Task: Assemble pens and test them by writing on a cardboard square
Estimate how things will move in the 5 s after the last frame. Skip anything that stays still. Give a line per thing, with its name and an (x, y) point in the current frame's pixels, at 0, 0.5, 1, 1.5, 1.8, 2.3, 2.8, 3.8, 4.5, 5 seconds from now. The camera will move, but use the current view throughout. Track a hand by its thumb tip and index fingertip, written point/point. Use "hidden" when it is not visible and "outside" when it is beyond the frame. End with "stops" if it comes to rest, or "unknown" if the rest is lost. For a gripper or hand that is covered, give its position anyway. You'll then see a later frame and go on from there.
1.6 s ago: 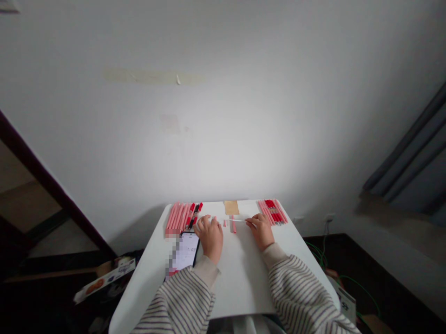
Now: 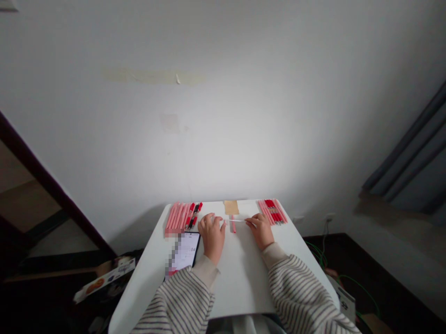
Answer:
white pen refill: (237, 221) (236, 224) (236, 221) (223, 212) (218, 214) (221, 217) stops
right hand: (248, 221)/(244, 220) (246, 222)/(243, 221) (247, 220)/(244, 218) (249, 221)/(246, 213) (249, 222)/(246, 214) (249, 222)/(245, 216) (249, 222)/(245, 216) (249, 223)/(245, 218) (248, 223)/(244, 218) (234, 223)/(231, 218)

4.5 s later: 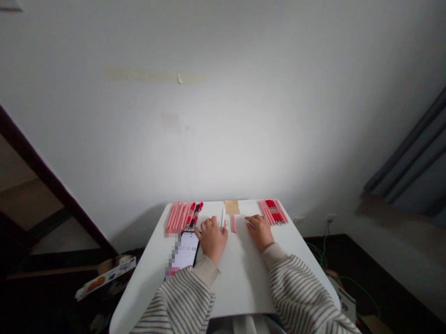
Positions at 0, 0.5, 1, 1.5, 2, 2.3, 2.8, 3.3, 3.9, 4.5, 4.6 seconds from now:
left hand: (222, 228)/(216, 219) (223, 227)/(217, 219) (224, 227)/(217, 219) (224, 226)/(219, 218) (226, 226)/(226, 224) (226, 225)/(226, 224) (226, 226)/(227, 225) (225, 225)/(226, 226) (228, 224)/(230, 222) stops
right hand: (249, 223)/(245, 218) (234, 223)/(231, 217) (232, 226)/(229, 219) (234, 220)/(232, 214) (244, 223)/(243, 218) (244, 224)/(243, 218) (246, 222)/(242, 220) (246, 221)/(243, 221) (243, 220)/(241, 220) stops

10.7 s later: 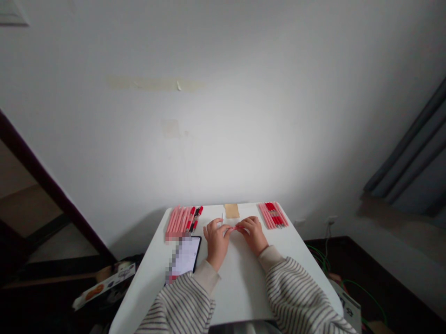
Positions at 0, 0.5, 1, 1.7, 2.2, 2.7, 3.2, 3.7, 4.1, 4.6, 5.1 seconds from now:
pink pen barrel with red end: (234, 227) (234, 226) (242, 220) (239, 225) (239, 229) stops
left hand: (231, 229)/(231, 228) (230, 229)/(230, 226) (228, 229)/(228, 226) (224, 230)/(225, 227) (224, 231)/(223, 227) (223, 232)/(222, 228) (223, 231)/(221, 227) (220, 230)/(220, 225) stops

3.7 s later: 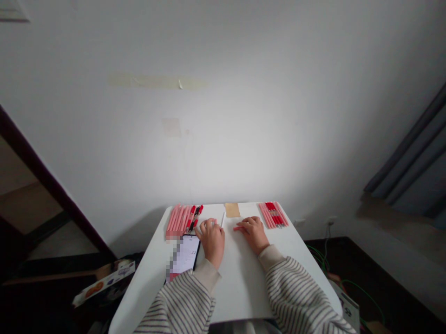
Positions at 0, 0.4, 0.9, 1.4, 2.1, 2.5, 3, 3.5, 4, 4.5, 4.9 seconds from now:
white pen refill: (223, 220) (224, 220) (223, 220) (219, 218) (234, 226) (235, 225) (235, 225) (235, 224) stops
left hand: (220, 229)/(220, 224) (220, 229)/(219, 223) (218, 229)/(218, 222) (218, 227)/(218, 221) (227, 228)/(229, 230) (228, 227)/(229, 227) (227, 227)/(229, 228) (226, 226)/(226, 224) (219, 228)/(219, 223) (218, 226)/(219, 225) (222, 225)/(224, 225)

